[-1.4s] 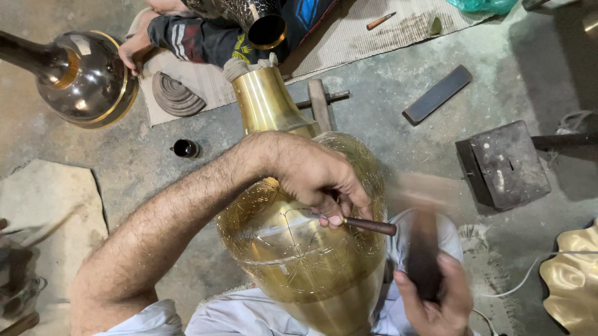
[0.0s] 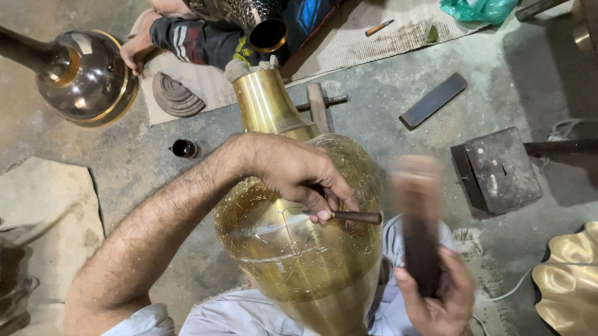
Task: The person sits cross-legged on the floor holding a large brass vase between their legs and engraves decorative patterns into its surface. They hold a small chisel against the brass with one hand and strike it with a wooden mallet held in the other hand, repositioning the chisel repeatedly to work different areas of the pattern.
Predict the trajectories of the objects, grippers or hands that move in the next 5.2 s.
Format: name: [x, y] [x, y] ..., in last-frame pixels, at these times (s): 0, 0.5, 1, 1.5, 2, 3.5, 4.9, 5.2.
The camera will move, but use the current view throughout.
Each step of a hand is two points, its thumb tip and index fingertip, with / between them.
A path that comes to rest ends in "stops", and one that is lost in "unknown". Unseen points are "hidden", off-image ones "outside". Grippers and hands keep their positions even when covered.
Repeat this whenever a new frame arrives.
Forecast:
small chisel with dark wooden handle: [345, 216] [342, 215] [339, 213] [333, 208] [329, 204] [304, 178] [310, 174] [305, 170]
wooden bar mallet: [419, 226] [457, 224] [500, 223] [493, 209] [483, 186] [404, 86] [352, 118] [366, 75]
left hand: [324, 223]/[361, 217] [322, 223]/[357, 217] [319, 222]/[353, 214] [314, 217]/[346, 207] [312, 216]/[342, 198] [293, 197]/[316, 165] [299, 193]/[322, 156] [296, 189]/[319, 156]
right hand: [400, 272]/[446, 249] [415, 268]/[473, 252] [418, 266]/[492, 247] [419, 268]/[478, 241] [418, 251]/[477, 225] [388, 166]/[412, 114] [376, 169]/[384, 130] [371, 147]/[384, 109]

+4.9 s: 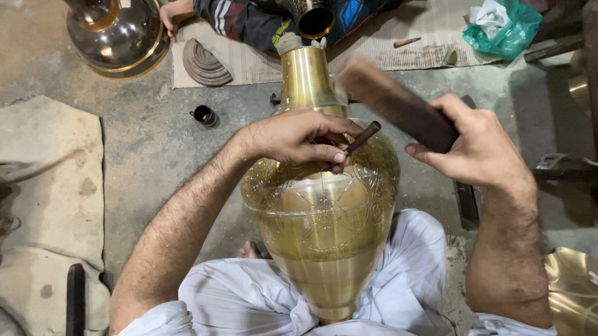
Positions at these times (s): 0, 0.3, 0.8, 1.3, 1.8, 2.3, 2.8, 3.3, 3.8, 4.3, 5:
small chisel with dark wooden handle: [355, 144] [351, 139] [338, 132] [330, 132] [329, 132] [330, 130] [328, 134] [327, 134] [327, 136] stops
wooden bar mallet: [397, 105] [419, 69] [372, 78] [358, 78] [345, 86] [346, 86] [337, 87] [335, 88] [335, 89] [336, 87] [337, 95]
left hand: [343, 158]/[367, 131] [342, 154]/[365, 130] [334, 151]/[346, 126] [329, 152]/[332, 123] [329, 151]/[329, 123] [328, 150]/[329, 123] [330, 154]/[329, 127] [328, 152]/[327, 126] [329, 153]/[327, 130] [327, 155]/[327, 128] [328, 160]/[325, 133]
right hand: [409, 151]/[423, 118] [409, 131]/[427, 101] [403, 130]/[401, 96] [398, 120]/[396, 83] [391, 116]/[383, 83] [398, 115]/[391, 82] [386, 118]/[378, 83] [392, 113]/[383, 81] [385, 116]/[375, 86] [391, 111]/[382, 80] [393, 117]/[380, 85]

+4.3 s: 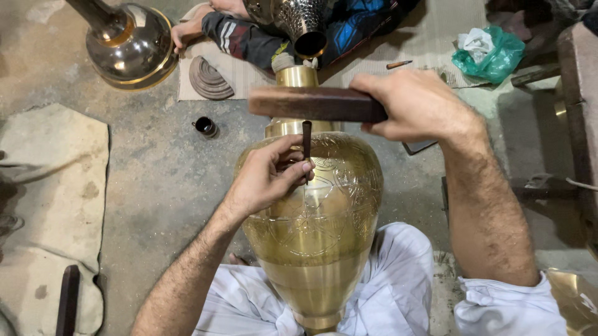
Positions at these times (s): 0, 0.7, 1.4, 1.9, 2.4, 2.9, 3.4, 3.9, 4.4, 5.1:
small chisel with dark wooden handle: [306, 149] [308, 152] [307, 156] [310, 159] [309, 161] [311, 165] [310, 168] [311, 173] [311, 177] [295, 157]
wooden bar mallet: [318, 104] [318, 110] [318, 116] [316, 118] [316, 119] [322, 118] [317, 119] [325, 115] [329, 95] [393, 86]
left hand: [307, 165]/[309, 141] [308, 170]/[307, 145] [308, 172]/[307, 146] [309, 177]/[308, 152] [309, 179]/[307, 156] [310, 182]/[308, 161] [310, 186]/[307, 163] [311, 191]/[308, 168] [310, 195]/[308, 170] [302, 179]/[299, 153]
right hand: [368, 126]/[359, 98] [369, 132]/[357, 103] [373, 136]/[366, 110] [371, 142]/[359, 111] [368, 141]/[356, 112] [371, 137]/[365, 113] [363, 137]/[358, 117] [367, 137]/[365, 115] [368, 135]/[376, 107] [388, 144]/[415, 100]

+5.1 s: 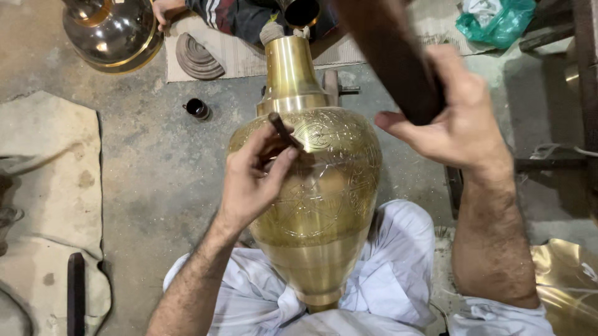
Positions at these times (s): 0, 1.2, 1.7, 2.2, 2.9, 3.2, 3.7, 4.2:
small chisel with dark wooden handle: [285, 133] [296, 141] [309, 132] [329, 134] [337, 131] [340, 133] stops
wooden bar mallet: [388, 47] [247, 71] [306, 84] [336, 91] [359, 92] [413, 64] [412, 66] [372, 111]
left hand: [293, 156]/[289, 128] [305, 154]/[296, 143] [314, 151]/[307, 133] [327, 151]/[324, 122] [335, 148]/[340, 123] [334, 152]/[340, 127] [337, 151]/[347, 124] [337, 151]/[350, 120]
right hand: [383, 114]/[411, 62] [341, 72]/[323, 49] [374, 93]/[354, 69] [381, 114]/[372, 88] [390, 119]/[390, 94] [395, 112]/[406, 92] [394, 113]/[406, 87] [397, 135]/[397, 112]

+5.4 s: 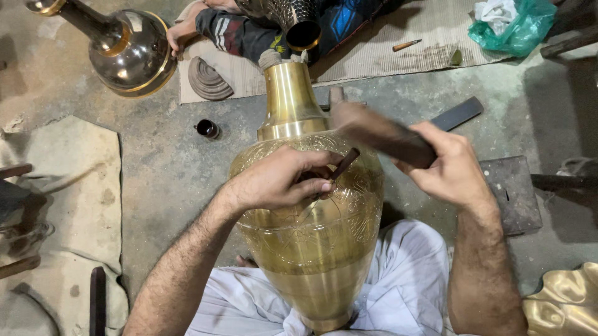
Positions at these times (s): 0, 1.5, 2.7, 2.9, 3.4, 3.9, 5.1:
small chisel with dark wooden handle: [340, 168] [338, 180] [334, 189] [333, 191] [331, 197] [295, 189] [290, 185]
wooden bar mallet: [383, 136] [398, 157] [446, 135] [507, 139] [521, 156] [392, 146] [237, 138]
left hand: [331, 188]/[346, 163] [327, 198]/[341, 175] [323, 208]/[337, 187] [320, 211]/[334, 187] [316, 218]/[333, 194] [308, 202]/[303, 190] [303, 196]/[292, 189]
right hand: [401, 163]/[403, 140] [420, 171]/[419, 147] [413, 166]/[418, 158] [427, 162]/[440, 148] [430, 163]/[451, 148] [401, 177]/[412, 155] [351, 114]/[357, 101]

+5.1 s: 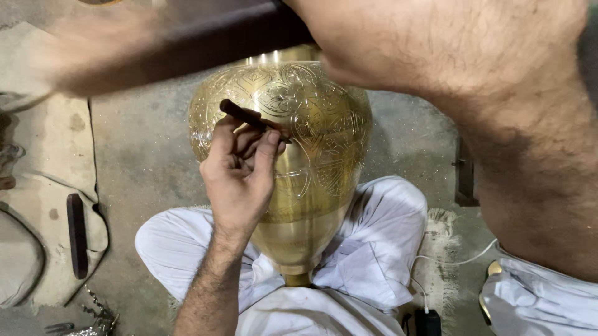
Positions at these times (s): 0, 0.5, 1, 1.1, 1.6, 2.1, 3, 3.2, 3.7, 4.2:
small chisel with dark wooden handle: [254, 119] [257, 111] [266, 112] [263, 108] [268, 110] [274, 111] [279, 115] [279, 116] [283, 120] [286, 123]
wooden bar mallet: [178, 45] [191, 34] [205, 23] [208, 20] [311, 11] [299, 5] outside [246, 66] [244, 52] [253, 7]
left hand: [269, 135]/[256, 125] [272, 132]/[262, 112] [276, 129]/[268, 111] [276, 131]/[268, 111] [279, 132]/[272, 113] [282, 132]/[275, 103] [285, 141]/[274, 109] [287, 141]/[280, 115] [289, 145]/[283, 119] [292, 146]/[285, 116]

